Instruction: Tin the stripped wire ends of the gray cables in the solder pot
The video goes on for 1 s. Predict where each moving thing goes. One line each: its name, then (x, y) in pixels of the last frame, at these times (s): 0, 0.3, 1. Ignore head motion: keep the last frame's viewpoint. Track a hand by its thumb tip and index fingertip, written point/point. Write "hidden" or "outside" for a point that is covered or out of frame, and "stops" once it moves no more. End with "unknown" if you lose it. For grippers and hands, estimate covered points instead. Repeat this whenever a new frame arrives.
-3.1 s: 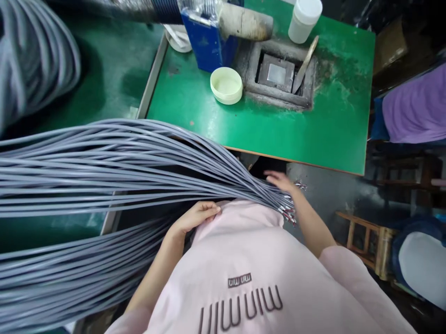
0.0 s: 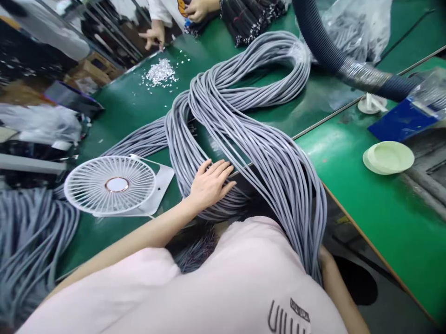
left hand: (233, 185)/(236, 168) (234, 183)/(237, 168) (229, 170)/(229, 164)

